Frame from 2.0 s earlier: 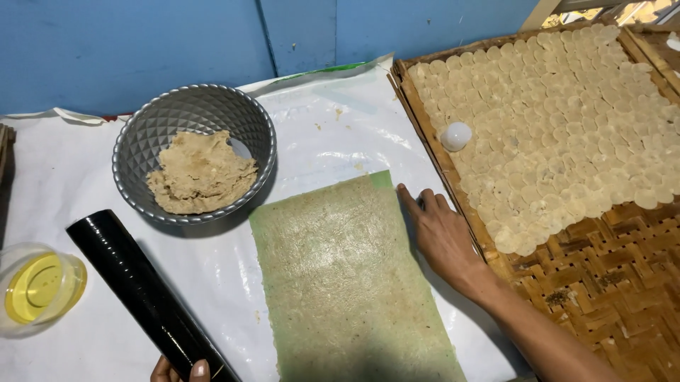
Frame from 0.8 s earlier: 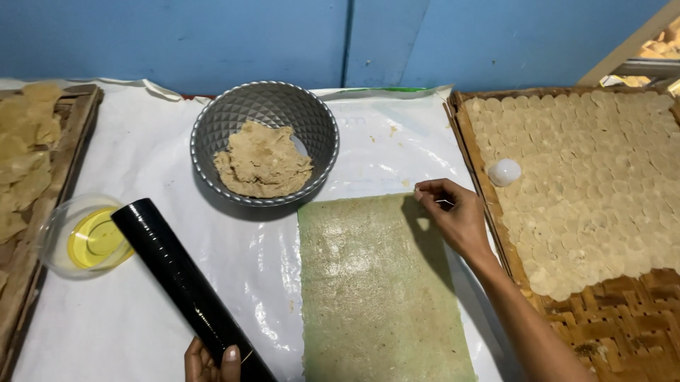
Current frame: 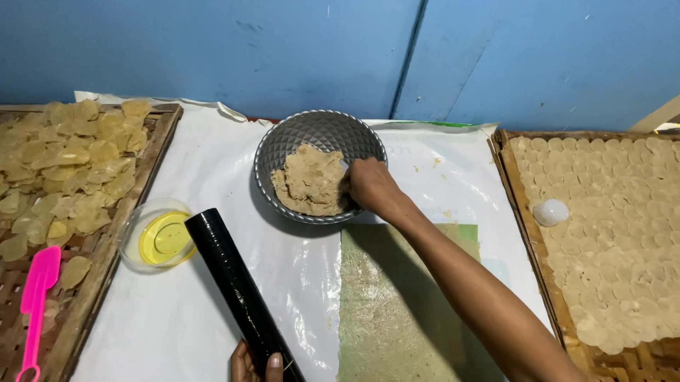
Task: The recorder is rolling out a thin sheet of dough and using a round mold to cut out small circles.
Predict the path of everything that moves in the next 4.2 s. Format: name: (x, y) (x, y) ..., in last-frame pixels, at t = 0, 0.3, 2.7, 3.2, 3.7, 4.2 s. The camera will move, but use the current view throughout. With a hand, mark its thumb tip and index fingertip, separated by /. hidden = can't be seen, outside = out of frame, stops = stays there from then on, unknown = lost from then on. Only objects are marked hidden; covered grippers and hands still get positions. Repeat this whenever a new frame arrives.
black rolling pin: (244, 299) (243, 299) hidden hidden (261, 279) (375, 275)
small pinch of dough: hidden hidden (482, 198) (478, 237) (477, 240) (483, 239)
right hand: (344, 189)/(347, 195) (350, 187)/(354, 188) (486, 206)/(492, 193) (483, 255)/(471, 240) (478, 246)/(475, 242) (495, 226)/(478, 201)

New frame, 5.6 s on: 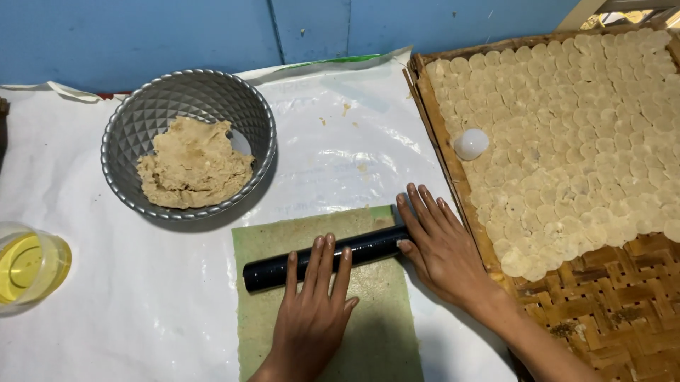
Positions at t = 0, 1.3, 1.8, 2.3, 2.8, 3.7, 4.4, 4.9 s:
black rolling pin: (338, 255) (353, 193) (355, 224) (344, 213) (342, 220) (346, 243) (350, 265) (341, 245)
small pinch of dough: hidden hidden (385, 200) (397, 214) (394, 215) hidden hidden hidden
left hand: (359, 300)/(346, 253) (353, 209)/(346, 182) (345, 228)/(350, 217) (337, 225)/(336, 214) (347, 233)/(336, 206) (361, 295)/(367, 250) (322, 294)/(351, 248) (361, 256)/(336, 212)
right hand: (399, 242)/(398, 198) (432, 135)/(415, 127) (395, 208)/(394, 197) (405, 219)/(403, 214) (402, 232)/(396, 226) (403, 243)/(411, 194) (409, 287)/(418, 239) (395, 252)/(404, 206)

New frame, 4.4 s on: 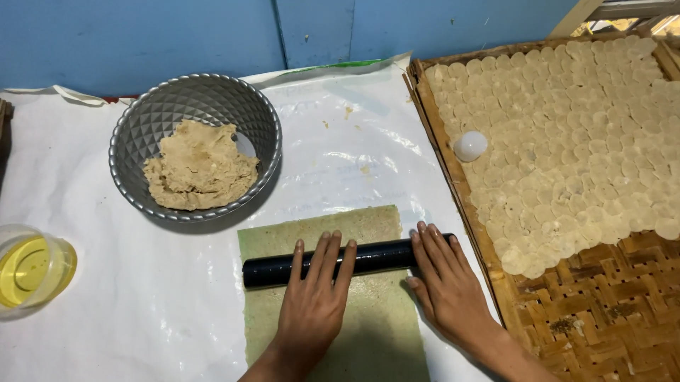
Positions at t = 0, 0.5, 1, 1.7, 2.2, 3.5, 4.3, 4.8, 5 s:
black rolling pin: (348, 260) (339, 240) (341, 214) (338, 219) (335, 194) (335, 180) stops
left hand: (322, 288)/(350, 243) (360, 250)/(334, 208) (351, 183)/(332, 152) (351, 188)/(330, 160) (348, 202)/(344, 179) (328, 163)/(322, 170) (337, 167)/(323, 173) (339, 168)/(325, 173) (345, 191)/(330, 167)
right hand: (406, 280)/(414, 233) (393, 246)/(400, 202) (385, 182)/(392, 155) (384, 186)/(393, 160) (385, 126)/(404, 106) (365, 185)/(347, 167) (409, 228)/(397, 211) (430, 238)/(411, 210) (421, 226)/(416, 214)

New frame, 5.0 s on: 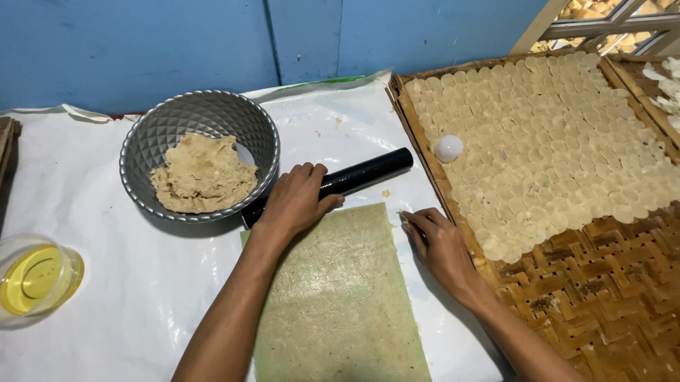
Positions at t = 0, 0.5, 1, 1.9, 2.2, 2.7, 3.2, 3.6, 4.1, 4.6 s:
black rolling pin: (329, 187) (335, 183) (127, 320) (159, 319) stops
small white round mold: (447, 149) (447, 149) (447, 149) (447, 149) (447, 149) (447, 149) (447, 149) (447, 149) (447, 139) (274, 229)
green mat with thin dough sheet: (331, 297) (331, 297) (331, 297) (331, 297) (331, 297) (331, 297) (344, 296) (360, 285) (363, 277) (363, 277)
left hand: (337, 198)/(322, 178) (340, 205)/(326, 179) (133, 379)/(127, 360) (223, 320)/(178, 297) (245, 272)/(221, 254) (244, 257)/(242, 247) (255, 252)/(254, 242) (258, 238)/(262, 228) (249, 237)/(267, 220) (248, 235)/(265, 221)
right hand: (409, 227)/(404, 217) (400, 209)/(389, 197) (369, 183)/(366, 179) (235, 178)/(246, 173) (241, 179)/(250, 173) (396, 208)/(403, 201) (403, 214)/(400, 234) (403, 177)/(413, 176) (434, 145)/(457, 129) (272, 245)/(275, 214)

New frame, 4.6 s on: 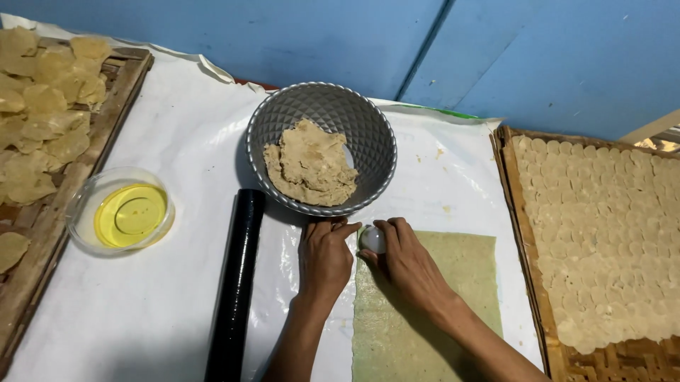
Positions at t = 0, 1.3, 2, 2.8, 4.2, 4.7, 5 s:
small white round mold: (373, 239) (393, 230) (391, 237) (400, 237) (450, 233) (442, 245) (440, 245)
right hand: (366, 253)/(375, 223) (387, 239)/(397, 218) (389, 245)/(398, 230) (394, 242)/(400, 229) (443, 242)/(451, 227) (437, 256)/(445, 237) (433, 249)/(443, 242)

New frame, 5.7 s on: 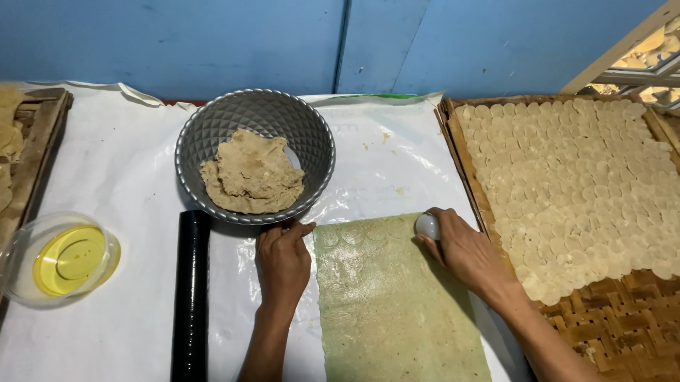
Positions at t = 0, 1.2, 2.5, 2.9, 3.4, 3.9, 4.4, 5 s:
small white round mold: (427, 226) (453, 214) (398, 234) (330, 256) (326, 255) (360, 255) (351, 254) (378, 244)
right hand: (425, 234)/(430, 216) (447, 219)/(459, 205) (393, 247)/(403, 222) (328, 269)/(334, 245) (327, 267)/(335, 243) (358, 264)/(365, 241) (338, 262)/(358, 249) (377, 248)/(386, 230)

